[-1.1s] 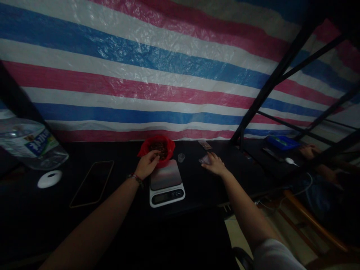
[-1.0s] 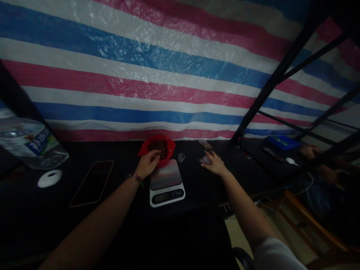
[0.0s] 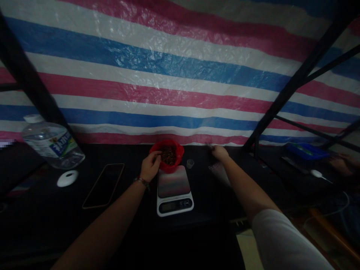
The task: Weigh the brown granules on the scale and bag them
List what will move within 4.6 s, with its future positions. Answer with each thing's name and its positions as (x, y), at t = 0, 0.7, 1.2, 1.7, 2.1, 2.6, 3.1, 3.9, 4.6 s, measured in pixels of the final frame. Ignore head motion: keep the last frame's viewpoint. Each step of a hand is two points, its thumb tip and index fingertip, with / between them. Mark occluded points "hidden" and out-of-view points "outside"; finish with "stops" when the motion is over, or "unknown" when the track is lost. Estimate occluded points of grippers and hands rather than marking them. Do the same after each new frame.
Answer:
single small clear zip bag: (210, 146) (160, 154) (163, 157) (165, 156) (165, 156) (168, 162) (166, 157) (169, 153) (168, 147)
left hand: (159, 157)/(161, 153) (159, 154)/(158, 156) (168, 162)/(169, 162) (168, 162)/(168, 163) (168, 163)/(169, 164) (166, 166)/(165, 170) (158, 161)/(162, 161) (160, 156)/(162, 154) (162, 159)/(160, 152)
right hand: (212, 151)/(211, 149) (176, 150)/(176, 146) (167, 168)/(164, 161) (169, 165)/(166, 163) (171, 162)/(168, 166) (173, 163)/(173, 165) (174, 157)/(174, 150) (176, 155)/(177, 153) (174, 143)/(171, 142)

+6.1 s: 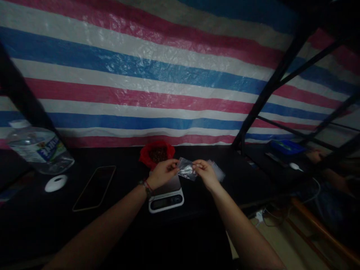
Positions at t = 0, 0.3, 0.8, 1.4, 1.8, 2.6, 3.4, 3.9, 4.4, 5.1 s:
stack of clear zip bags: (217, 170) (217, 170) (210, 171) (219, 177) (218, 181) (221, 183) (220, 186) (221, 190) (215, 194) (214, 196)
single small clear zip bag: (187, 169) (215, 166) hidden hidden hidden hidden hidden hidden hidden hidden
left hand: (179, 169)/(180, 163) (212, 162)/(211, 161) (207, 171)/(206, 162) (213, 178)/(213, 164) (212, 181)/(206, 164) (214, 185)/(215, 176) (218, 191)/(217, 184) (213, 188)/(213, 180) (208, 200)/(209, 183) (207, 199)/(209, 189)
right hand: (192, 167)/(192, 164) (220, 167)/(219, 164) (214, 175)/(213, 166) (228, 180)/(226, 174) (223, 190)/(225, 173) (223, 186)/(220, 182) (224, 192)/(222, 193) (225, 195)/(221, 187) (216, 199)/(212, 191) (216, 198)/(215, 201)

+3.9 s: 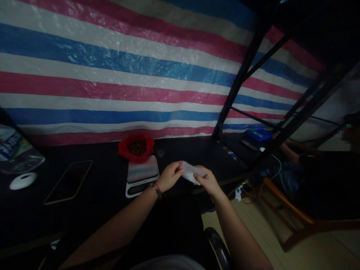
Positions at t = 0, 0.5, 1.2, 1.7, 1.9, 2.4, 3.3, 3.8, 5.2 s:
stack of clear zip bags: (191, 172) (185, 176) (187, 178) (175, 174) (165, 175) (147, 196) (146, 213) (158, 168) (183, 157)
left hand: (184, 171)/(185, 165) (179, 181)/(180, 167) (181, 182)/(183, 173) (168, 176)/(168, 176) (156, 175)/(156, 177) (144, 189)/(146, 192) (140, 201)/(139, 208) (144, 167)/(146, 166) (133, 154)/(136, 149)
right hand: (194, 175)/(192, 170) (185, 179)/(182, 173) (188, 180)/(188, 183) (176, 175)/(178, 180) (166, 176)/(168, 181) (139, 192)/(148, 190) (139, 197)/(145, 200) (162, 165)/(165, 168) (159, 153)/(157, 148)

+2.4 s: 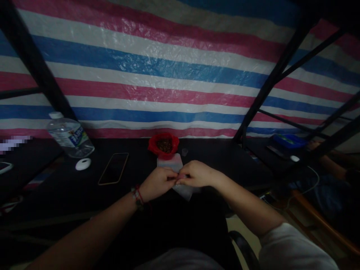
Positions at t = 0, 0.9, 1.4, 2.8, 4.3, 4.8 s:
stack of clear zip bags: (183, 188) (186, 203) (191, 165) (207, 157) stops
small clear plastic cup: (184, 152) (184, 152) (184, 152) (185, 149) hidden (165, 144)
left hand: (182, 182)/(181, 185) (181, 191)/(179, 198) (181, 162)/(180, 162) (161, 150)/(164, 145) (157, 145)/(157, 143) (158, 141)/(158, 137)
right hand: (178, 183)/(183, 183) (180, 188)/(183, 191) (195, 163)/(196, 166) (184, 151)/(182, 146) (175, 143)/(172, 141) (167, 146)/(164, 145)

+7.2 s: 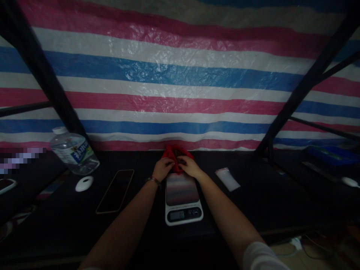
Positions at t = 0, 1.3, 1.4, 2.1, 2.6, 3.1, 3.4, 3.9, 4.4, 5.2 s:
left hand: (174, 164)/(175, 163) (173, 165)/(173, 164) (173, 164)/(173, 163) (165, 161)/(167, 156) (170, 165)/(172, 157) (169, 164)/(171, 157) (171, 163)/(174, 157) (172, 162)/(171, 153) (169, 161)/(169, 152) (169, 166)/(176, 156)
right hand: (180, 165)/(176, 158) (179, 166)/(174, 159) (179, 166)/(174, 158) (183, 162)/(182, 154) (179, 163)/(175, 160) (176, 163)/(173, 159) (176, 164)/(173, 158) (176, 163)/(175, 155) (181, 163)/(179, 154) (183, 165)/(183, 157)

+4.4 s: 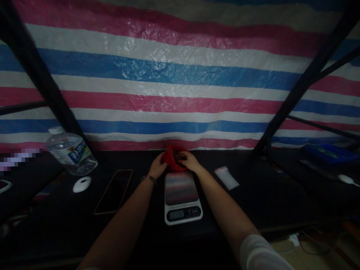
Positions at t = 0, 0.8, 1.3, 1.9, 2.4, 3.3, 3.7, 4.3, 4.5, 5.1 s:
small clear plastic cup: (178, 157) (183, 159) (183, 176) stops
left hand: (168, 161)/(167, 152) (168, 166)/(175, 156) (172, 163)/(171, 162) (167, 161)/(170, 159) (178, 155)/(176, 150) (183, 157)/(180, 152) stops
right hand: (180, 162)/(178, 154) (182, 165)/(182, 157) (183, 183)/(180, 172) (190, 162)/(184, 158) stops

